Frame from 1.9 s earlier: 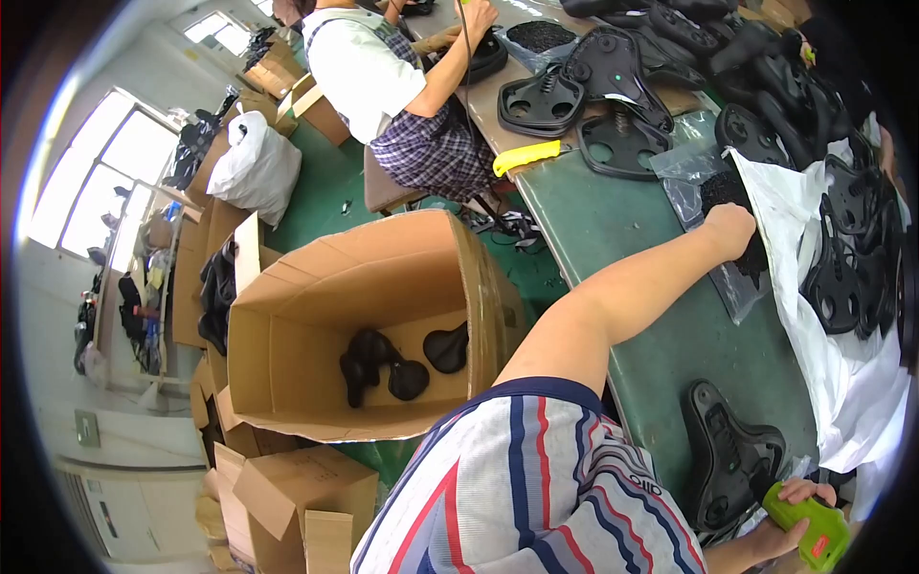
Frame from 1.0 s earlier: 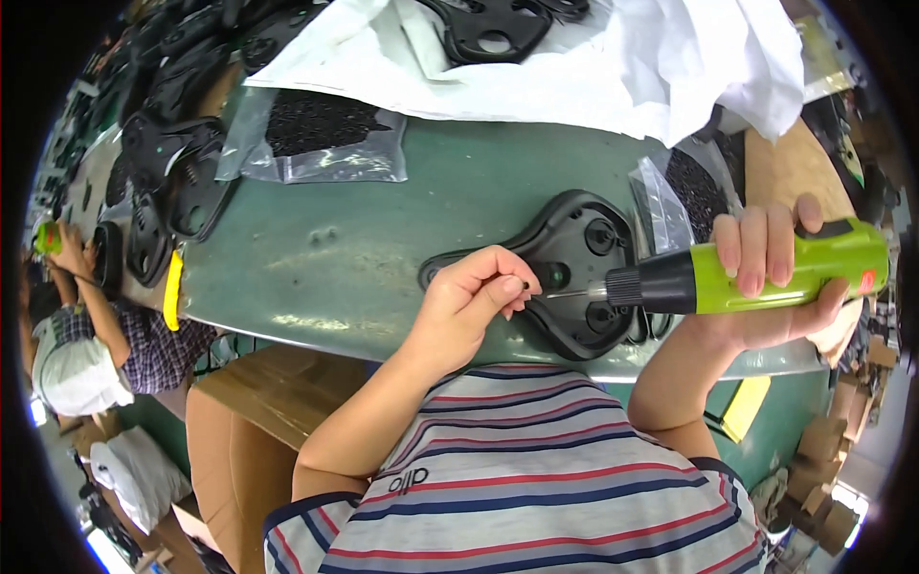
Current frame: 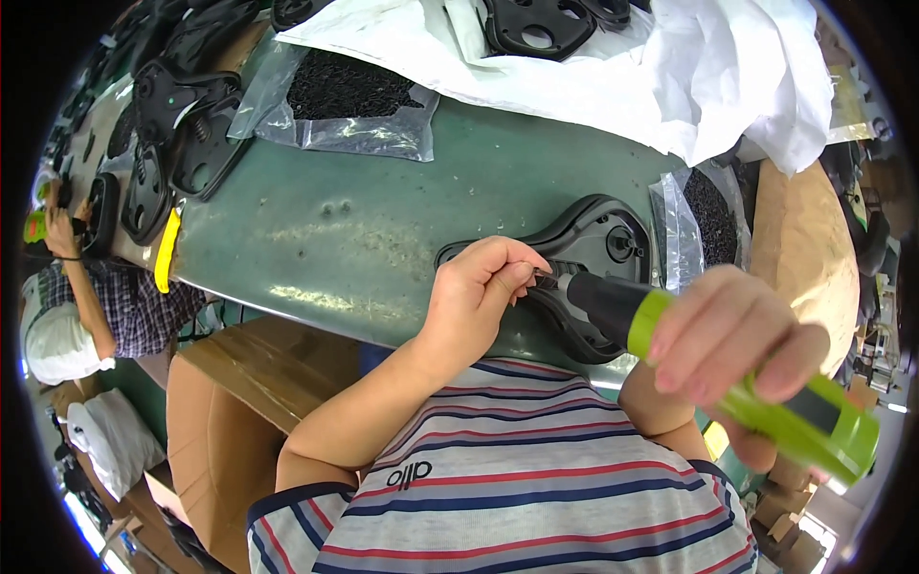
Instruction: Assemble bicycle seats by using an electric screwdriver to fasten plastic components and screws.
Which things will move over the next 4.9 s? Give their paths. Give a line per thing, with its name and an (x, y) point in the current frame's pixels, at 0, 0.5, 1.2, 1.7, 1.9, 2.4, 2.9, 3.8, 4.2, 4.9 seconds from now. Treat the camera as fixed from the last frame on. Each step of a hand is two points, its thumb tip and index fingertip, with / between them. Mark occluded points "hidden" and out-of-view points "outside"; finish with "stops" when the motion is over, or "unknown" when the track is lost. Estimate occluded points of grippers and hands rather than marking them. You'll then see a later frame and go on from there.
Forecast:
green electric screwdriver: (725, 370) (691, 204) (584, 244) (533, 224) (514, 162) (616, 289) (750, 280) (802, 291) (789, 290) (792, 273)
black bicycle seat: (582, 265) (547, 283) (543, 283) (547, 289) (546, 283) (535, 266) (535, 266) (535, 266) (535, 266) (542, 269)
left hand: (524, 268)/(533, 267) (453, 249)/(470, 242) (462, 246)/(475, 244) (462, 246)/(476, 247) (464, 243)/(478, 249) (410, 245)/(419, 242) (372, 99)/(362, 92) (553, 248)/(562, 242) (556, 281)/(563, 281) (547, 308)/(574, 274)
right hand: (737, 471)/(771, 385) (732, 287)/(631, 151) (528, 352)/(474, 216) (480, 332)/(447, 229) (462, 283)/(440, 182) (514, 459)/(433, 352) (733, 341)/(724, 240) (854, 329)/(834, 246) (844, 345)/(831, 261) (762, 309)/(749, 213)

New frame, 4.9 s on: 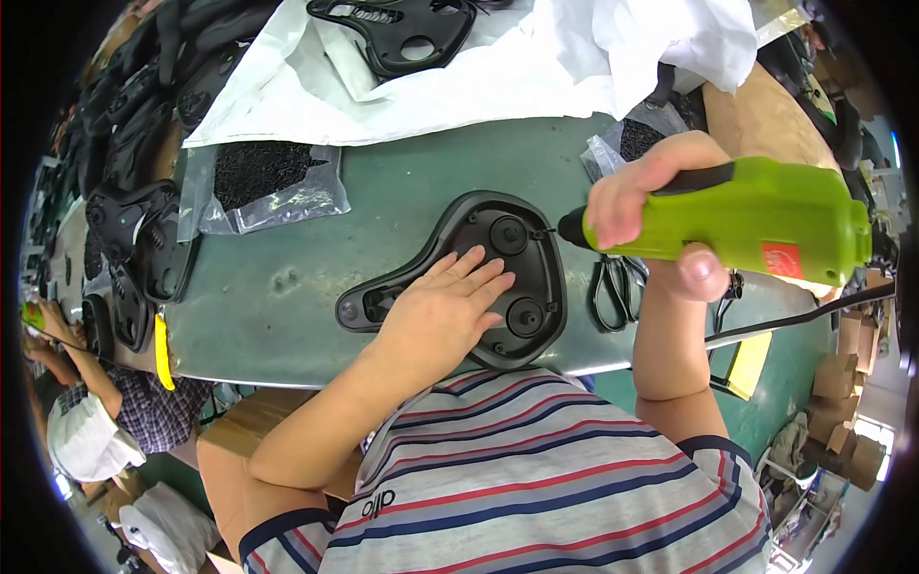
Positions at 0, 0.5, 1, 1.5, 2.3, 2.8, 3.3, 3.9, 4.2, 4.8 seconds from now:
green electric screwdriver: (725, 218) (699, 205) (679, 207) (611, 267) (609, 248) (754, 235) (729, 254) (757, 333) (725, 354) (687, 393)
left hand: (493, 318)/(510, 277) (492, 317)/(513, 276) (495, 319)/(514, 278) (285, 164)/(268, 141) (235, 159)/(246, 157) (477, 282)/(479, 288) (506, 322)/(503, 311) (498, 279)/(493, 286) (503, 279)/(511, 277) (506, 276)/(508, 287)
right hand: (692, 276)/(649, 163) (651, 277)/(615, 172) (638, 277)/(592, 196) (532, 322)/(526, 254) (537, 302)/(539, 238) (825, 247)/(772, 180) (825, 265)/(778, 193) (741, 420)/(731, 307) (673, 432)/(658, 321) (601, 401)/(604, 360)

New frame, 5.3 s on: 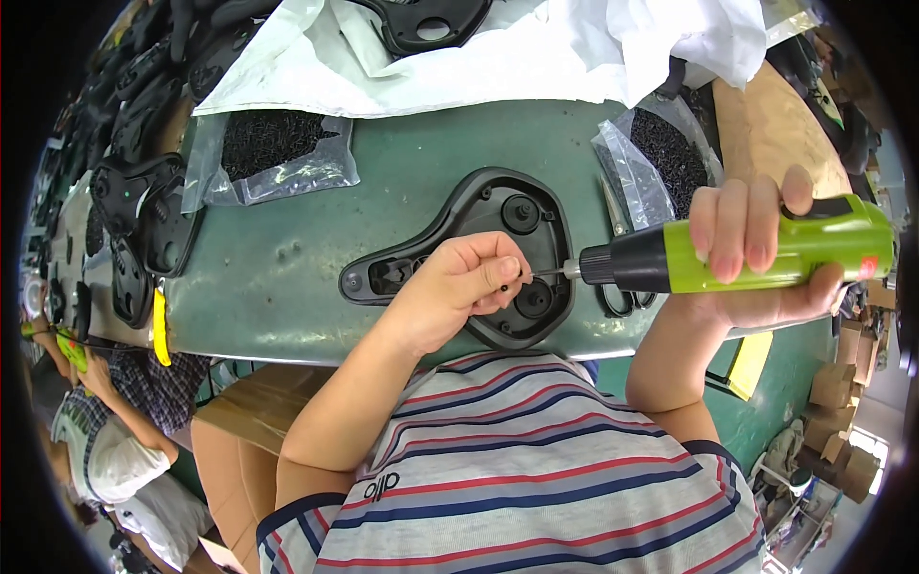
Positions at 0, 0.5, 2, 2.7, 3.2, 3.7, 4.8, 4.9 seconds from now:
green electric screwdriver: (747, 250) (719, 229) (601, 105) (688, 196) (711, 260) (702, 366) (591, 432) (610, 432)
black bicycle seat: (485, 258) (485, 258) (485, 258) (485, 258) (485, 258) (490, 261) (472, 247) (475, 243)
left hand: (517, 258)/(521, 278) (513, 254)/(516, 272) (508, 243)/(519, 246) (486, 230)/(496, 228) (451, 186)/(473, 195) (460, 207)/(451, 168) (468, 222)/(452, 181) (464, 224)/(448, 183)
right hand: (840, 306)/(810, 201) (815, 250)/(764, 159) (567, 214)/(507, 111) (799, 227)/(718, 124) (779, 358)/(773, 216) (704, 461)/(656, 343) (546, 474)/(514, 425) (560, 477)/(523, 424)

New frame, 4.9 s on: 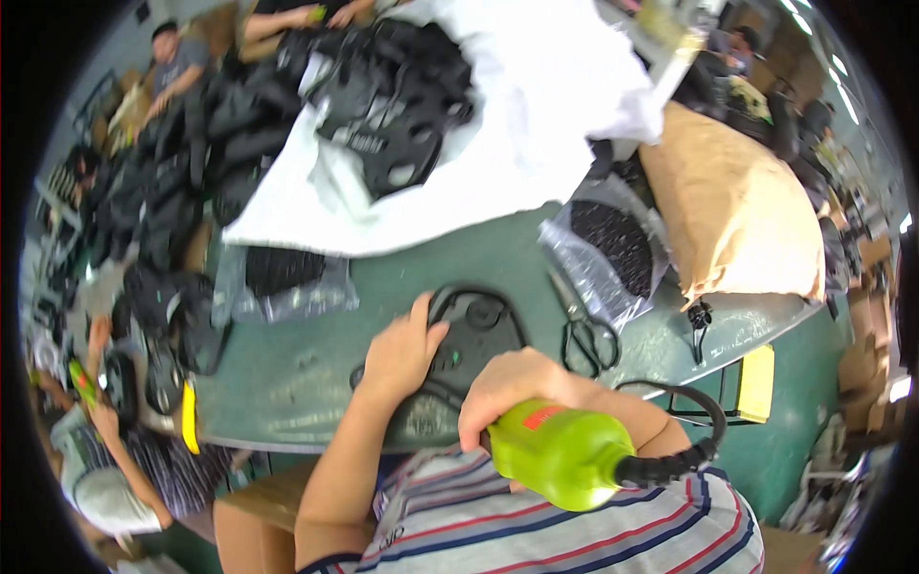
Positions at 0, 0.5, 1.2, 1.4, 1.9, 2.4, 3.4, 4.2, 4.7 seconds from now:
green electric screwdriver: (557, 451) (742, 445) (714, 402) (644, 354) (546, 307) (557, 314) (611, 256) (618, 244) (652, 263)
black bicycle seat: (240, 190) (240, 190) (240, 190) (240, 190) (240, 190) (240, 190) (240, 190) (240, 190) (206, 210)
small black screw: hidden hidden hidden hidden hidden hidden (451, 336) (467, 306) (488, 317)
left hand: (447, 329)/(430, 298) (435, 401)/(423, 325) (703, 151)/(714, 124) (411, 205)/(415, 218) (293, 265)/(283, 259) (301, 258)/(293, 256) (438, 325)/(450, 345) (214, 220)/(220, 234) (169, 223)/(169, 228)
right hand: (522, 490)/(487, 454) (699, 502)/(681, 470) (700, 449)/(651, 417) (601, 391)/(580, 350) (494, 346)/(489, 300) (506, 350)/(503, 300) (703, 251)/(630, 193) (667, 233)/(625, 212) (688, 264)/(651, 235)

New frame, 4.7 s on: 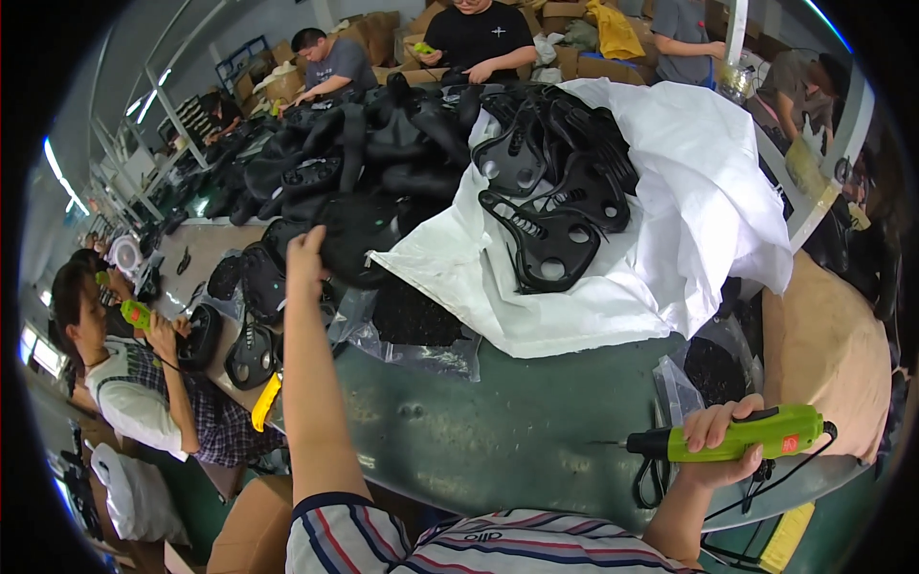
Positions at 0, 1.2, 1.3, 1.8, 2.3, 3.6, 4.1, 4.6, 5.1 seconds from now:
green electric screwdriver: (735, 435) (748, 452) (740, 451) (744, 455) (755, 448) (774, 473) (806, 494) (762, 425) (654, 365)
black bicycle seat: (356, 237) (565, 467) (565, 467) (572, 464) (586, 472) (592, 475) (592, 475) (592, 472) (581, 473)
black plastic seat base cover: (546, 244) (546, 244) (546, 244) (546, 244) (546, 244) (538, 251) (597, 463) (593, 471) (580, 470)
small black screw: (595, 442) (634, 423) (624, 423) (636, 422) (658, 414) (677, 433) (649, 421) (617, 406) (526, 405)
left hand: (314, 232)/(311, 233) (498, 404)/(504, 399) (527, 426)/(527, 416) (560, 441)/(550, 417) (587, 439)/(572, 423) (490, 240)/(500, 216) (546, 439)/(551, 426) (556, 460)/(534, 424) (494, 435)/(498, 429)
right hand: (761, 444)/(743, 410) (802, 483)/(797, 427) (794, 484)/(789, 426) (792, 491)/(791, 429) (796, 487)/(798, 425) (808, 512)/(816, 454) unknown

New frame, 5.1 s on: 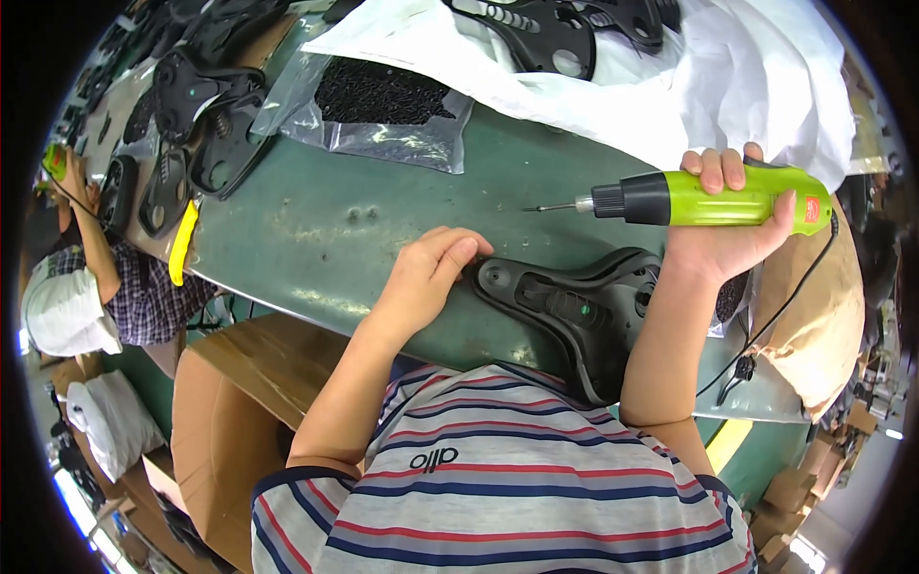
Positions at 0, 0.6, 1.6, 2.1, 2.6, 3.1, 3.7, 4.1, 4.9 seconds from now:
green electric screwdriver: (718, 198) (706, 213) (612, 286) (573, 227) (713, 319) (774, 344) (784, 344) (779, 345) (779, 360)
black bicycle seat: (582, 316) (577, 311) (565, 319) (563, 317) (545, 324) (556, 318) stops
black plastic seat base cover: (582, 311) (576, 308) (563, 316) (563, 315) (545, 320) (556, 316) stops
small black screw: (531, 210) (514, 233) hidden hidden hidden hidden hidden hidden hidden
left hand: (474, 251)/(479, 243) (487, 272)/(496, 263) (488, 274)/(502, 265) (498, 293)/(502, 263) (464, 322)/(459, 273) (393, 101)/(379, 92) (559, 251)/(549, 257) (613, 325)/(604, 332) (574, 315)/(611, 294)
right hand: (792, 202)/(751, 152) (803, 231)/(751, 157) (559, 369)/(513, 253) (488, 315)/(478, 224) (750, 448)/(713, 279) (774, 385)/(761, 298) (809, 389)/(800, 315) (838, 382)/(830, 324) (801, 418)/(813, 339)

